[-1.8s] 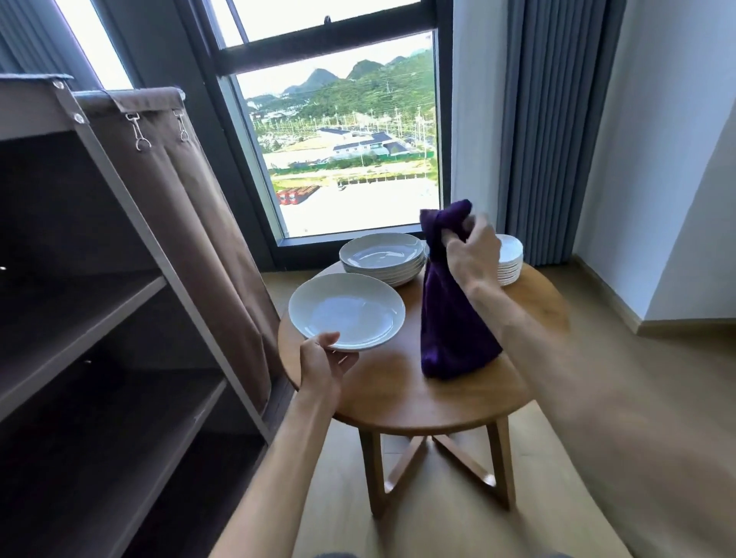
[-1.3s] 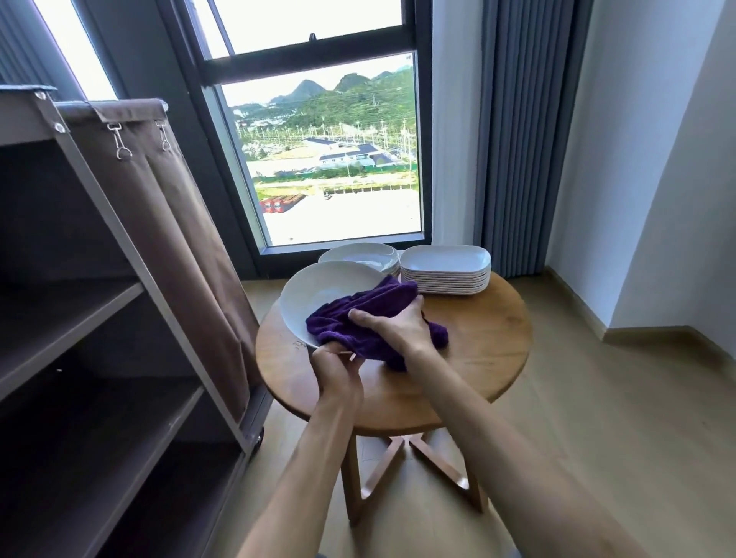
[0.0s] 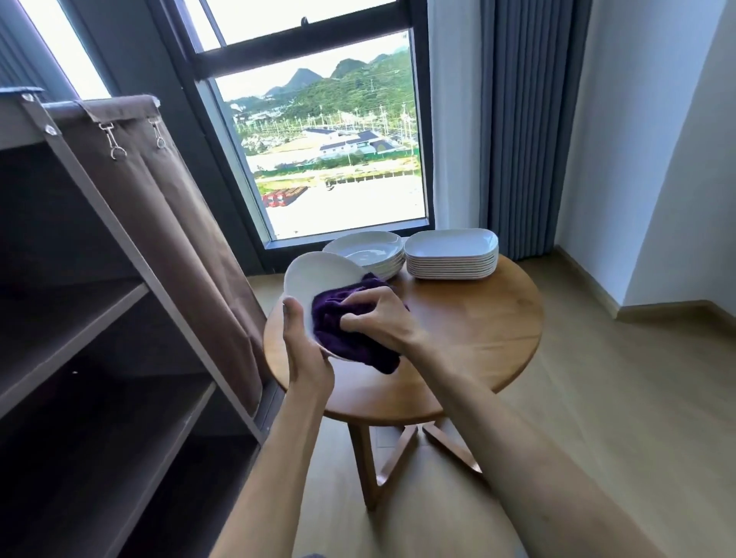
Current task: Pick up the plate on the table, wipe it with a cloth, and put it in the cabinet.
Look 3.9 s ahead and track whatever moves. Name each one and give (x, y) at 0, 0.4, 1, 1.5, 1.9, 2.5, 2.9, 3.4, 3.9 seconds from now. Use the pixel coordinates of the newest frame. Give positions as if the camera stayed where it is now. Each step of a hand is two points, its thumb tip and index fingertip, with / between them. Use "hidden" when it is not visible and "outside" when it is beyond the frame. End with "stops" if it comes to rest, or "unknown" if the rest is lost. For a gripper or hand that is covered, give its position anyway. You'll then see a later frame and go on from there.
round white plate: (329, 304) (364, 329) (336, 316) (349, 284) (358, 312) (357, 304) (408, 316) (376, 301) (385, 282)
purple cloth: (352, 324) (366, 310) (385, 346) (375, 326) (404, 329) (414, 356) (399, 294) (430, 340) (397, 317)
left hand: (290, 293)/(317, 287) (332, 301)/(338, 292) (302, 295)/(309, 287) (322, 271)/(339, 279) (321, 288)/(328, 275) (318, 280)/(331, 282) (364, 267)/(384, 264) (340, 278)/(347, 272) (346, 281)/(369, 276)
right hand: (341, 321)/(333, 313) (361, 287)/(366, 273) (370, 319)/(366, 307) (337, 301)/(334, 297) (380, 291)/(384, 287) (382, 334)/(391, 319) (375, 262)/(388, 248) (409, 304)/(420, 295) (360, 283)/(363, 280)

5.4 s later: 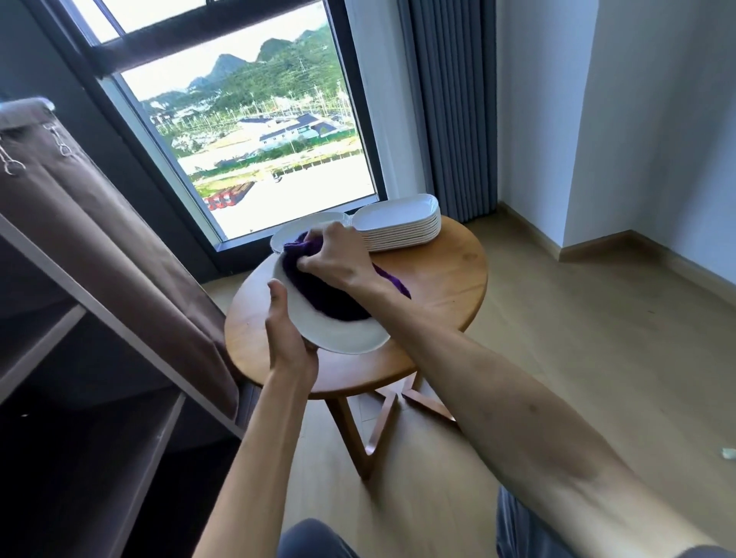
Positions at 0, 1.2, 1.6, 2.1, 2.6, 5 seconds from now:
round white plate: (333, 304) (309, 279) (239, 289) (268, 277) (307, 273) (330, 294)
purple cloth: (332, 285) (330, 312) (376, 293) (365, 303) (374, 296) (378, 261)
left hand: (272, 279)/(298, 266) (263, 276)/(292, 273) (196, 296)/(213, 282) (247, 293)/(241, 277) (284, 304)/(273, 276) (278, 275)/(275, 268)
right hand: (300, 261)/(301, 253) (290, 303)/(291, 298) (379, 224)/(383, 241) (341, 268)/(345, 278) (349, 275)/(350, 271) (376, 231)/(368, 241)

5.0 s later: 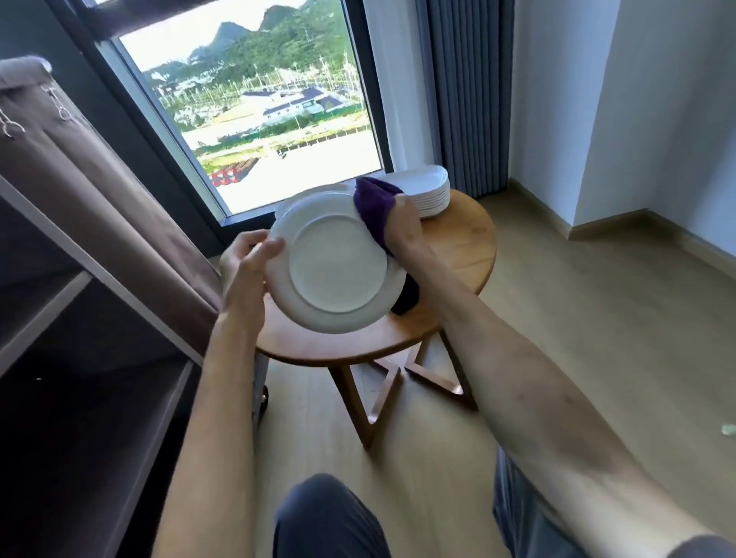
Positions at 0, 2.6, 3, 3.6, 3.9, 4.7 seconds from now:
round white plate: (336, 262) hidden (326, 267) (302, 232) (297, 252) (292, 267)
purple cloth: (384, 230) hidden (340, 228) (321, 246) (317, 223) (378, 258)

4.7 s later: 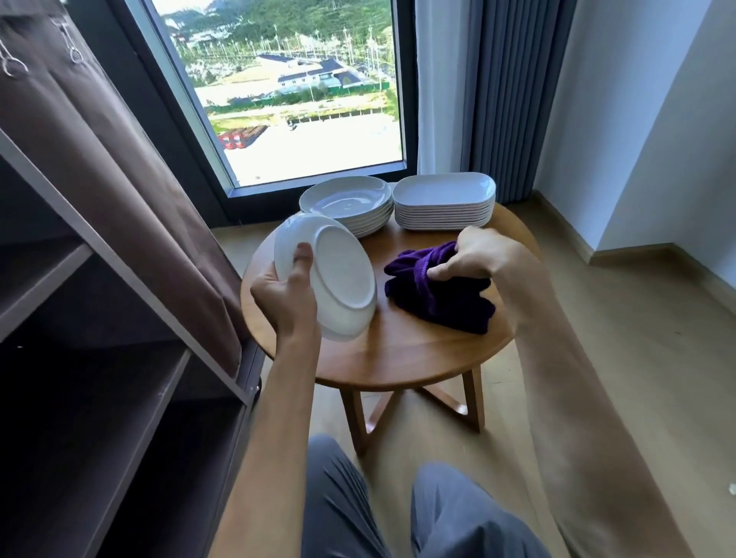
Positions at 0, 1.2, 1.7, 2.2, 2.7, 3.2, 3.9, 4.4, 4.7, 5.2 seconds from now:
round white plate: (327, 276) (355, 249) (366, 201) (254, 236) outside hidden hidden hidden hidden hidden
purple cloth: (437, 288) (409, 249) (399, 288) stops
left hand: (304, 242)/(309, 255) (323, 242)/(328, 238) (383, 223)/(358, 245) (280, 292)/(178, 234) outside unknown
right hand: (426, 280)/(454, 271) (410, 221)/(403, 225) (424, 168)/(421, 178) (323, 236)/(316, 194) outside outside outside outside outside outside

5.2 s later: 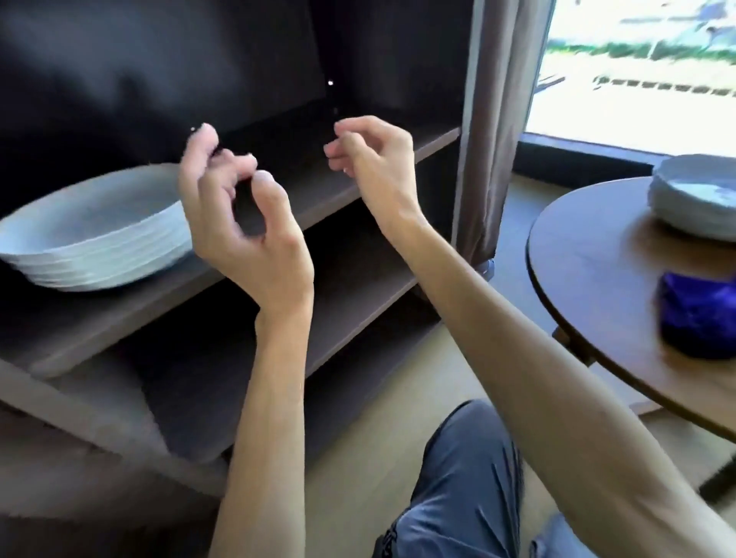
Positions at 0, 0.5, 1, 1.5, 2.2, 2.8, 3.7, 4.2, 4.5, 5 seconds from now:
purple cloth: (701, 314) (701, 314) (701, 314) (701, 314) (701, 314) (701, 314) outside (714, 267) outside outside
round white plate: (704, 181) (704, 181) (704, 181) (704, 181) (718, 187) (719, 178) (675, 203) (686, 219) (712, 251) (735, 236)
left hand: (253, 182)/(258, 167) outside/(733, 235) (673, 248)/(657, 225) (670, 253)/(649, 250) (685, 178)/(663, 186) (684, 156)/(676, 165) (643, 211)/(649, 200) (672, 230)/(669, 195) (690, 231)/(681, 188) outside
right hand: (352, 143)/(335, 137) outside outside outside outside outside outside (721, 237)/outside outside outside

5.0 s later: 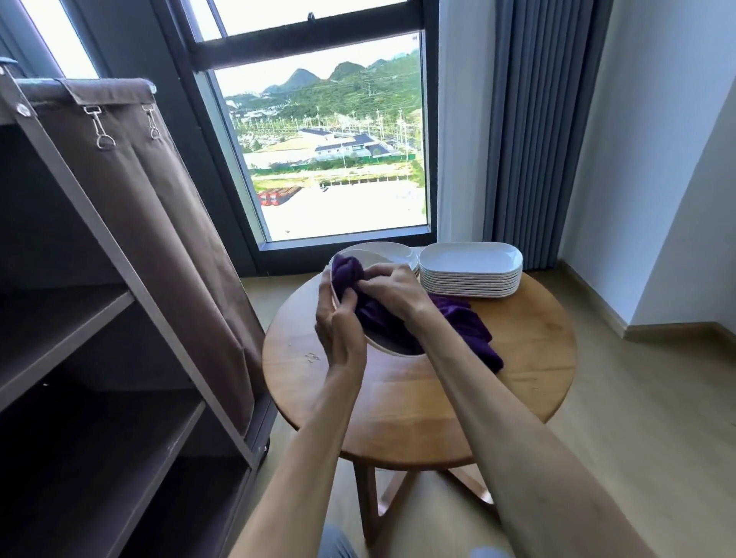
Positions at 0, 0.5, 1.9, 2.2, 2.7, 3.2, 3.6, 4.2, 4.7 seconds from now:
purple cloth: (405, 316) (431, 314) (436, 346) (404, 309) (384, 357) (388, 306) (400, 369) (393, 348) (407, 314)
round white plate: (377, 303) (382, 313) (369, 327) (390, 335) (357, 313) (387, 337) (362, 316) (377, 318) (404, 342)
left hand: (354, 291)/(337, 263) (344, 295)/(331, 268) (318, 302)/(332, 293) (346, 298)/(360, 294) (321, 304)/(327, 300) (334, 291)/(354, 295) (322, 293)/(331, 284) (332, 293)/(350, 309) (348, 294)/(365, 313)
right hand: (356, 287)/(354, 284) (414, 298)/(419, 293) (412, 333)/(418, 319) (373, 288)/(379, 282) (357, 348)/(358, 349) (376, 290)/(379, 284) (386, 357)/(390, 354) (361, 333)/(360, 337) (404, 302)/(408, 300)

